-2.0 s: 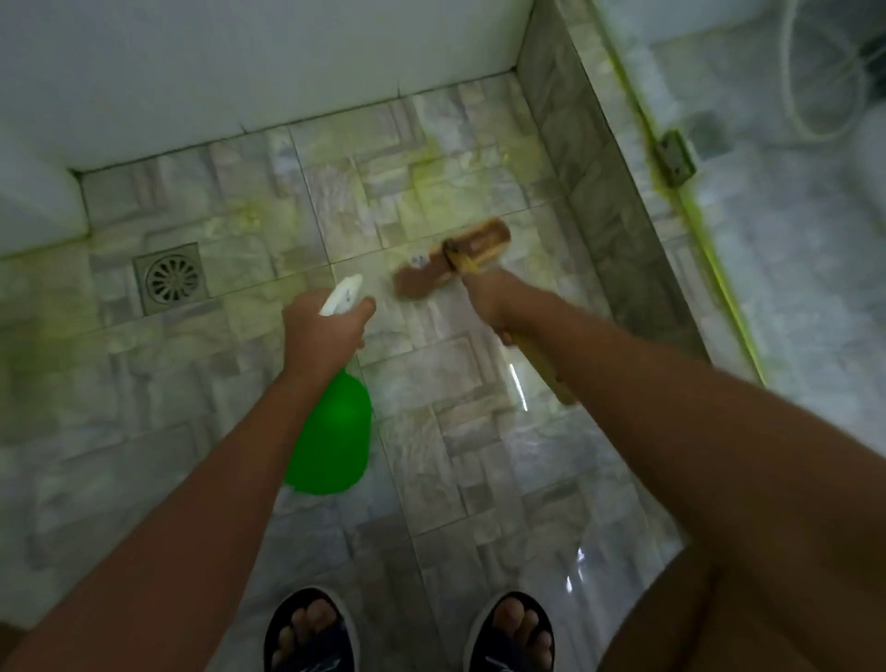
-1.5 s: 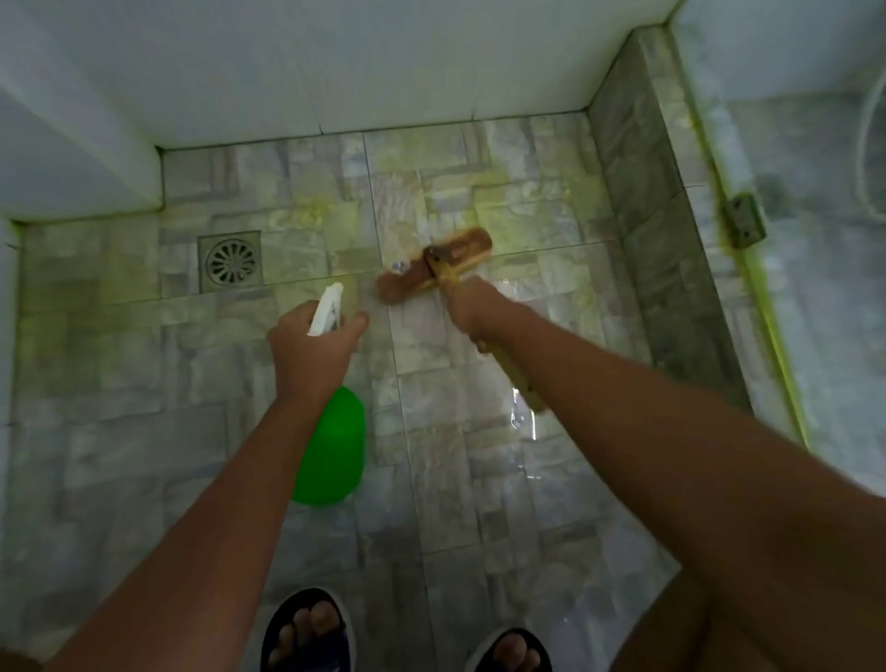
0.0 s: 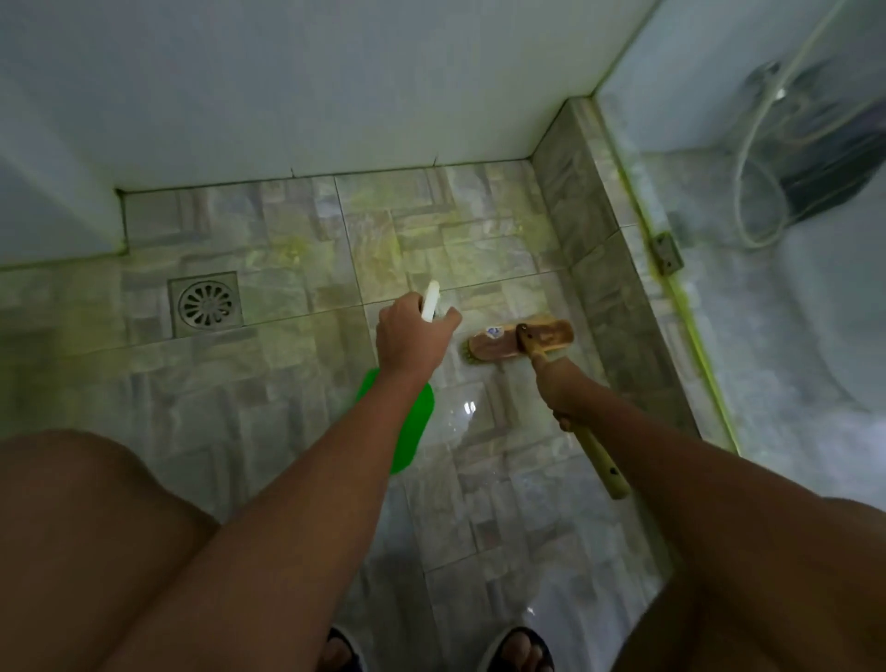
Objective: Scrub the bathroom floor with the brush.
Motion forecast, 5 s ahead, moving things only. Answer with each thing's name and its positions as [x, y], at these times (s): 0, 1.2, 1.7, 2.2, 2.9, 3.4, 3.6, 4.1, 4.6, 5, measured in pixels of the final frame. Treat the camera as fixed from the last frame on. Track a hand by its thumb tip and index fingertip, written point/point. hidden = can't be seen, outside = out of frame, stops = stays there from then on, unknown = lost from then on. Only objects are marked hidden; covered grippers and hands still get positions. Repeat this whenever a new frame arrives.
green spray bottle: [411, 413] [430, 347] [396, 371] [365, 392] [245, 473] [217, 468] [233, 444] [291, 402] [291, 404] [278, 420]
wooden scrub brush: [530, 346] [538, 243] [383, 204] [508, 255] [385, 286] [239, 277] [355, 283] [501, 220] [289, 213] [398, 240]
left hand: [455, 310]/[433, 323] [471, 253]/[436, 267] [408, 276]/[386, 285] [379, 281]/[360, 303] [274, 350]/[261, 373] [222, 336]/[201, 370] [264, 321]/[222, 351] [298, 276]/[279, 319] [280, 289]/[258, 319] [260, 300]/[253, 325]
right hand: [533, 350]/[548, 385] [558, 252]/[559, 251] [406, 203]/[434, 207] [532, 252]/[561, 262] [396, 283]/[418, 293] [258, 278]/[279, 290] [366, 288]/[404, 298] [514, 226]/[536, 235] [308, 198]/[333, 209] [410, 234]/[447, 241]

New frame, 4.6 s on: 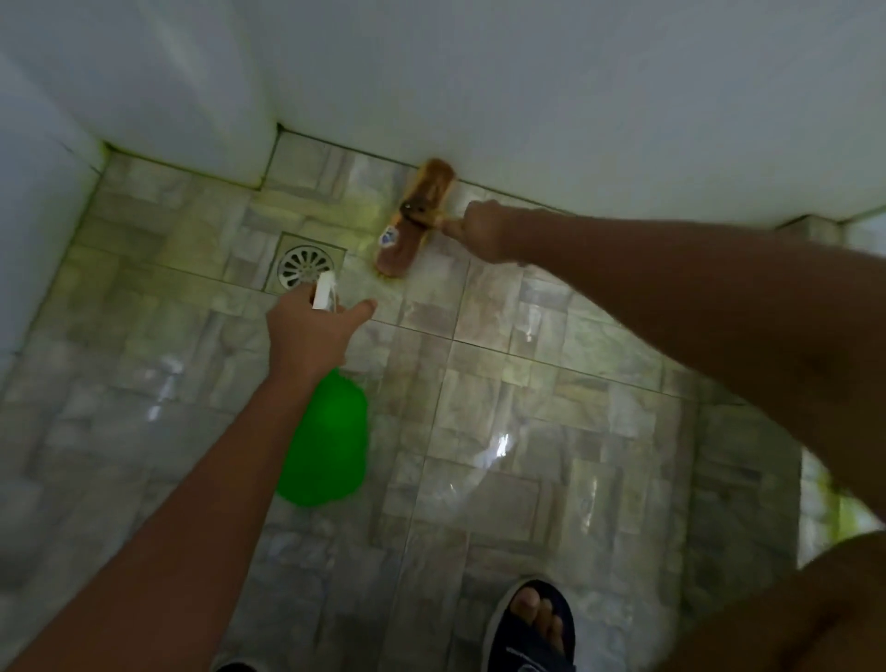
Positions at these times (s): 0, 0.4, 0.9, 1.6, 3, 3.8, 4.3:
green spray bottle: [331, 423] [310, 437] [248, 465] [111, 525] [29, 499] outside outside
wooden scrub brush: [422, 218] [521, 294] [380, 237] [250, 367] [227, 364] [73, 361] [178, 274]
left hand: [376, 298]/[340, 317] [350, 304]/[332, 324] [259, 326]/[240, 353] [95, 385]/[63, 420] [5, 346]/outside outside outside
right hand: [449, 213]/[469, 230] [538, 296]/[574, 319] [382, 238]/[420, 266] [275, 378]/[271, 358] [243, 373]/[285, 379] [108, 357]/[143, 355] [207, 274]/[228, 271]

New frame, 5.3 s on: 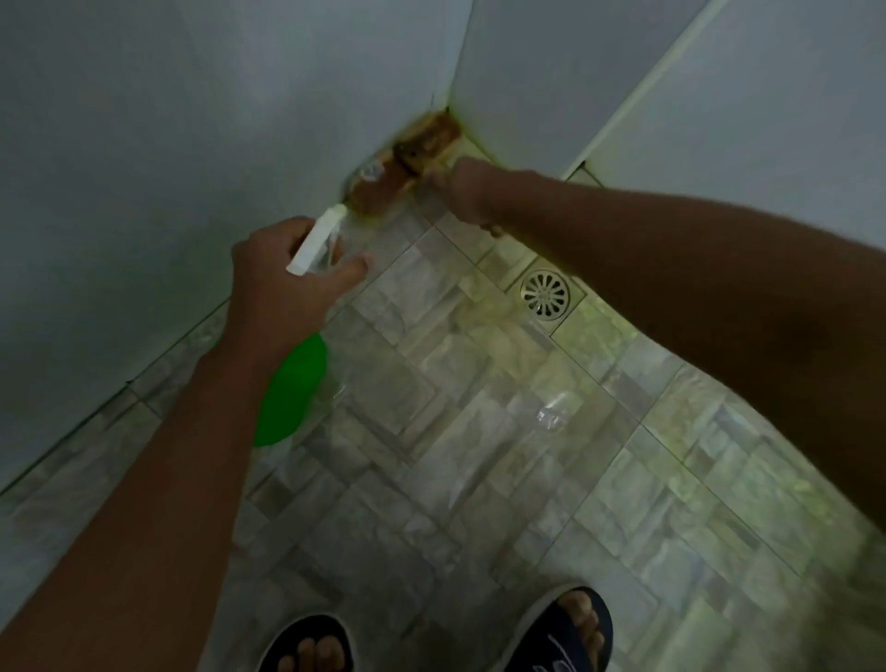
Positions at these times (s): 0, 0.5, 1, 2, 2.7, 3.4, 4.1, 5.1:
green spray bottle: [293, 377] [323, 332] [320, 327] [336, 340] [330, 384] [412, 390] [466, 368] [471, 352]
wooden scrub brush: [413, 161] [465, 257] [456, 250] [505, 238] [516, 312] [611, 361] [617, 450] [645, 338]
left hand: [367, 253]/[337, 258] [409, 223]/[356, 226] [396, 204]/[357, 224] [425, 230]/[384, 239] [428, 287]/[389, 287] [521, 317]/[474, 317] [578, 286]/[527, 291] [573, 255]/[526, 263]
right hand: [441, 183]/[448, 198] [485, 270]/[519, 301] [470, 261]/[500, 288] [520, 253]/[564, 290] [533, 325]/[565, 362] [625, 376]/[632, 418] [625, 477]/[612, 484] [638, 363]/[625, 380]

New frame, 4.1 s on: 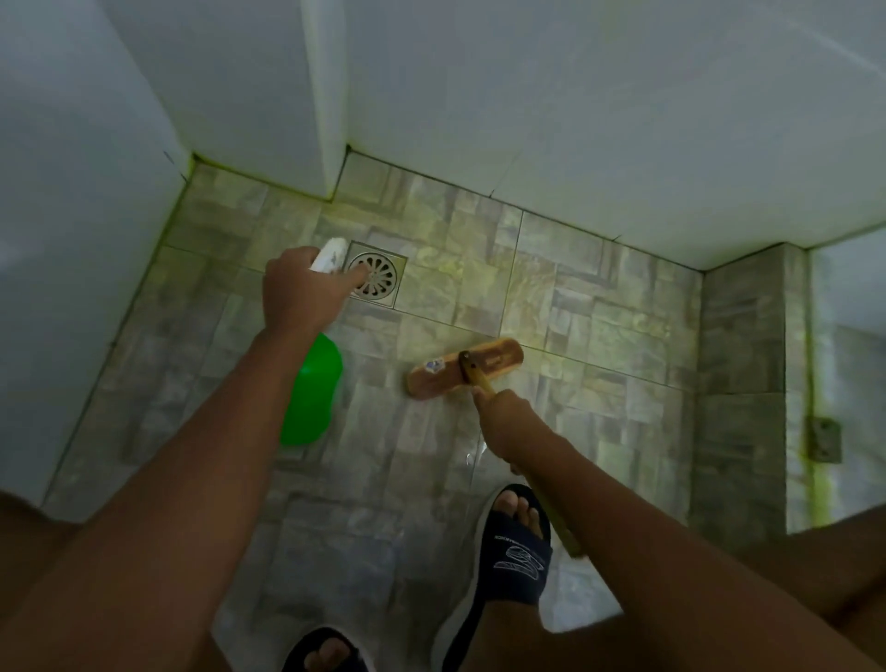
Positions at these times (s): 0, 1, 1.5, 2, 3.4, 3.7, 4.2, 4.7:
green spray bottle: [313, 378] [309, 364] [298, 359] [294, 365] [167, 448] [184, 439] [230, 416] [308, 395]
wooden scrub brush: [473, 373] [445, 278] [395, 175] [378, 203] [268, 244] [243, 237] [398, 292] [539, 329]
left hand: [369, 265]/[330, 290] [347, 244]/[314, 269] [319, 242]/[282, 262] [320, 259]/[287, 269] [170, 312]/[129, 354] [188, 305]/[165, 339] [275, 302]/[234, 327] [381, 298]/[369, 297]
right hand: [483, 390]/[486, 399] [451, 299]/[447, 318] [379, 220]/[380, 227] [391, 239]/[384, 245] [292, 235]/[288, 229] [264, 232]/[266, 225] [415, 294]/[452, 309] [556, 338]/[588, 365]

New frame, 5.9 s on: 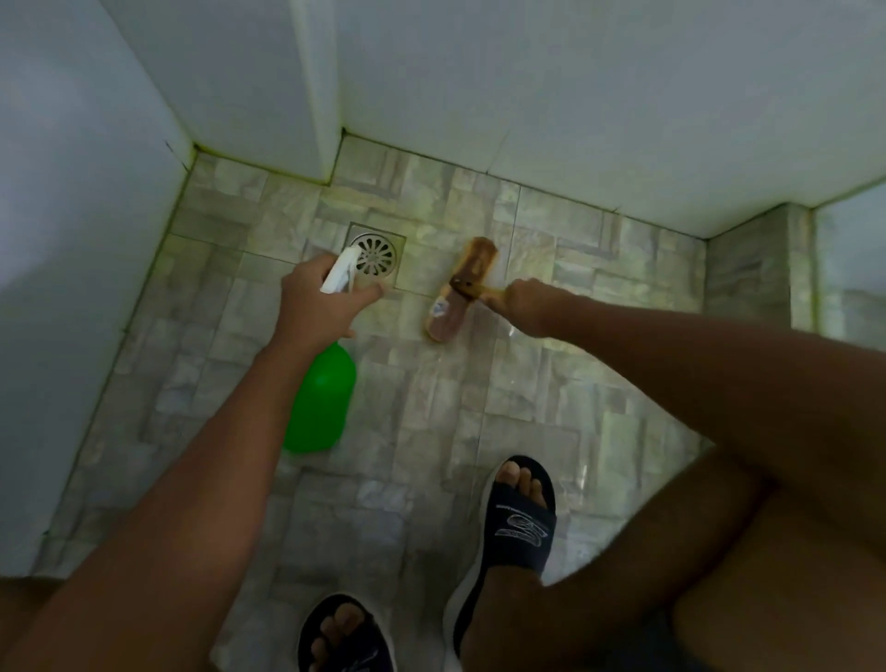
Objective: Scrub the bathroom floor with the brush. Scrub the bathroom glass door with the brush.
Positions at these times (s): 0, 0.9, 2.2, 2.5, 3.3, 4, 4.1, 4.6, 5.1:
green spray bottle: [324, 385] outside hidden hidden hidden hidden hidden hidden hidden
wooden scrub brush: [468, 290] outside hidden hidden hidden hidden hidden hidden hidden
left hand: [382, 285]/[356, 287] outside unknown
right hand: [483, 298]/[514, 315] outside unknown

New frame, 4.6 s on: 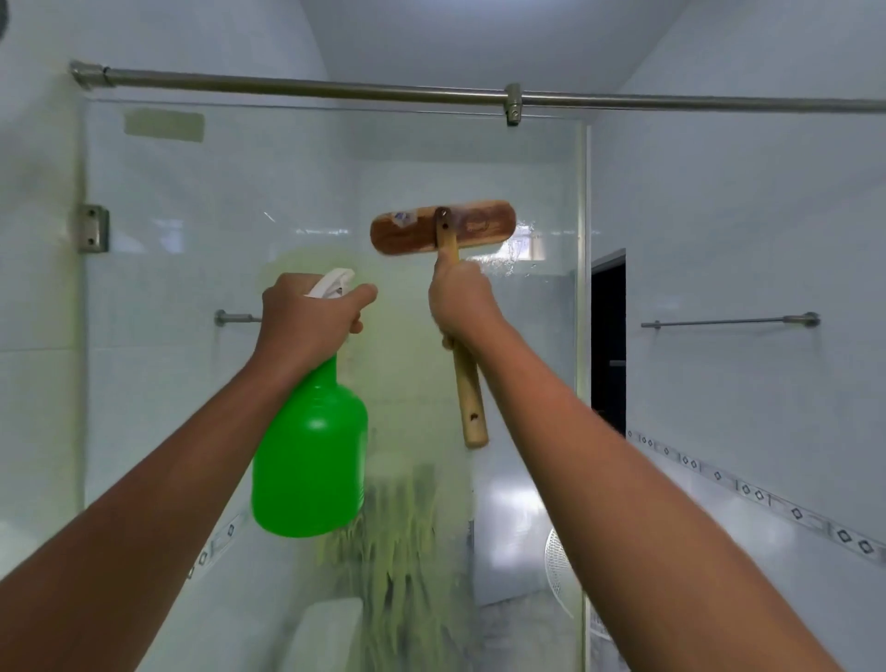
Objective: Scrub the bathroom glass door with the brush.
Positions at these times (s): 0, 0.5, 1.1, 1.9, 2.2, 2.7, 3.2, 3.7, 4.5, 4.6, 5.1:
green spray bottle: [312, 427] [299, 429] [271, 435] [134, 451] [96, 463] [91, 480] [129, 478] [146, 497] [141, 589] [130, 590] [74, 580]
wooden scrub brush: [447, 240] [456, 196] [474, 173] [321, 243] [257, 307] [258, 337] [285, 320] [334, 315] [338, 314] [302, 414] [247, 416]
left hand: [370, 282]/[360, 309] [359, 277]/[348, 298] [338, 274]/[329, 304] [229, 269]/[217, 303] [198, 282]/[187, 319] [198, 286]/[186, 323] [227, 296]/[215, 329] [241, 319]/[229, 342] [232, 415]/[213, 447] [220, 413]/[203, 443] [182, 377]/[169, 408]
right hand: [445, 257]/[440, 276] [459, 217]/[453, 241] [483, 184]/[477, 211] [339, 257]/[349, 271] [273, 315]/[288, 332] [283, 344]/[299, 353] [306, 331]/[326, 344] [349, 326]/[372, 344] [350, 338]/[360, 336] [327, 423]/[345, 416] [274, 409]/[298, 407]

